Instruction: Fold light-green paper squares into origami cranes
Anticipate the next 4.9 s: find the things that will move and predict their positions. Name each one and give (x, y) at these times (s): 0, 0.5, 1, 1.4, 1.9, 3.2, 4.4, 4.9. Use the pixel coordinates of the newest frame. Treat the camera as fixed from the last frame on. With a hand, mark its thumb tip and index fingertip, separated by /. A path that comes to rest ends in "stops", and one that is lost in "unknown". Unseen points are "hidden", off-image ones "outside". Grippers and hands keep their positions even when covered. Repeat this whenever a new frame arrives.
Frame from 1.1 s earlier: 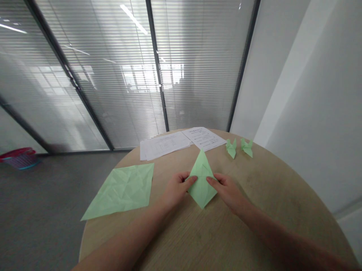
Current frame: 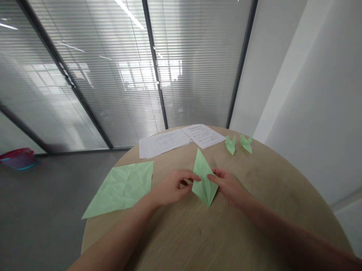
partly folded light-green origami paper: (205, 178) (204, 180) (201, 179) (196, 174) (196, 171) (197, 171) (192, 170) (195, 174)
left hand: (190, 187)/(202, 183) (196, 187)/(199, 190) (201, 180)/(197, 166) (194, 171)/(194, 171) (192, 169)/(188, 172) (199, 175)/(199, 178) (194, 170)/(195, 178) (198, 175)/(196, 183)
right hand: (206, 176)/(204, 176) (204, 179)/(202, 178) (202, 180)/(202, 175) (203, 178)/(205, 174) (196, 188)/(201, 168) (207, 179)/(212, 179) (196, 188)/(198, 191) (199, 185)/(200, 182)

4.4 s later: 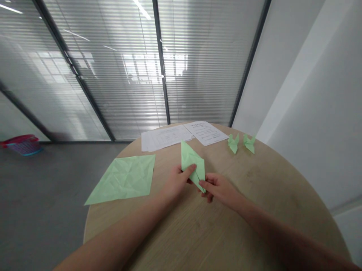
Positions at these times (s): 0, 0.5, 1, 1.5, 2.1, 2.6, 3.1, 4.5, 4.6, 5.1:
partly folded light-green origami paper: (193, 166) (196, 170) (199, 173) stops
left hand: (196, 165)/(195, 173) (199, 171)/(197, 179) (198, 173)/(196, 162) (199, 172)/(200, 165) (200, 172)/(197, 173) (200, 172)/(198, 163) (200, 172)/(198, 179) (194, 168)/(195, 177) (195, 168)/(195, 177) (201, 173)/(200, 179)
right hand: (197, 184)/(198, 186) (200, 180)/(201, 178) (203, 176)/(205, 169) (204, 174)/(203, 165) (208, 175)/(205, 176) (203, 174)/(200, 173) stops

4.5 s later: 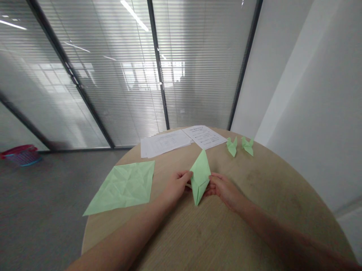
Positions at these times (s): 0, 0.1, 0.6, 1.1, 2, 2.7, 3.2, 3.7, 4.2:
left hand: (194, 173)/(195, 182) (194, 173)/(195, 182) (200, 178)/(200, 184) (196, 172)/(196, 182) (200, 179)/(198, 187) (199, 180)/(196, 186) (198, 178)/(197, 186) (195, 173)/(191, 163) (193, 171)/(188, 171)
right hand: (205, 176)/(200, 179) (205, 175)/(200, 179) (204, 177)/(199, 181) (204, 176)/(199, 182) (202, 179)/(200, 182) (201, 181)/(200, 182) (200, 183)/(199, 186) (203, 178)/(200, 179) (200, 179)/(201, 184)

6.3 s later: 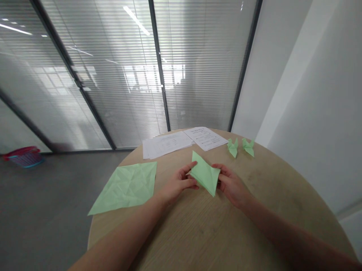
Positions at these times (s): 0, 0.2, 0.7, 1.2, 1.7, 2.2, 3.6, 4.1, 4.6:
partly folded light-green origami paper: (205, 174) (204, 175) (202, 175) (201, 177) (207, 178) (205, 179) (201, 186) (201, 189) (200, 195)
left hand: (199, 183)/(197, 164) (200, 182)/(197, 163) (199, 183)/(199, 165) (193, 177)/(199, 172) (196, 173)/(203, 170) (198, 173)/(198, 166) (204, 177)/(202, 182) (204, 182)/(204, 184) (208, 186)/(205, 185)
right hand: (214, 174)/(213, 167) (213, 175)/(215, 171) (213, 172)/(215, 174) (209, 183)/(206, 174) (210, 174)/(209, 174) (210, 176)/(206, 176) (201, 185)/(200, 189) (201, 185)/(198, 192) (198, 196)/(201, 198)

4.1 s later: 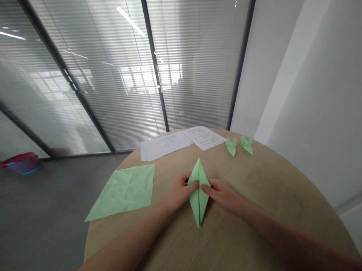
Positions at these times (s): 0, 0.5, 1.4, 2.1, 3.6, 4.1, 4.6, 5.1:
partly folded light-green origami paper: (199, 190) (198, 197) (196, 196) (208, 177) (197, 180) (200, 188) (202, 183) (202, 183)
left hand: (202, 182)/(202, 184) (207, 187)/(203, 185) (197, 171)/(192, 185) (201, 179)/(200, 180) (201, 177)/(200, 184) (199, 176)/(200, 189) (196, 173)/(196, 176) (203, 181)/(200, 177)
right hand: (199, 186)/(197, 193) (197, 197)/(200, 199) (194, 195)/(198, 199) (207, 180)/(210, 185) (204, 180)/(205, 183) (200, 184)/(199, 183) (203, 179)/(201, 180) (203, 179)/(202, 181)

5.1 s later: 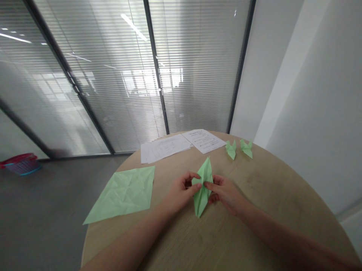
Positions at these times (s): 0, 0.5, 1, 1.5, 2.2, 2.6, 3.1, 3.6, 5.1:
left hand: (203, 184)/(200, 180) (206, 187)/(200, 182) (199, 178)/(199, 181) (204, 184)/(198, 181) (198, 183)/(195, 185) (196, 185)/(201, 186) (201, 183)/(205, 181) (203, 180)/(201, 174) (199, 182)/(198, 180)

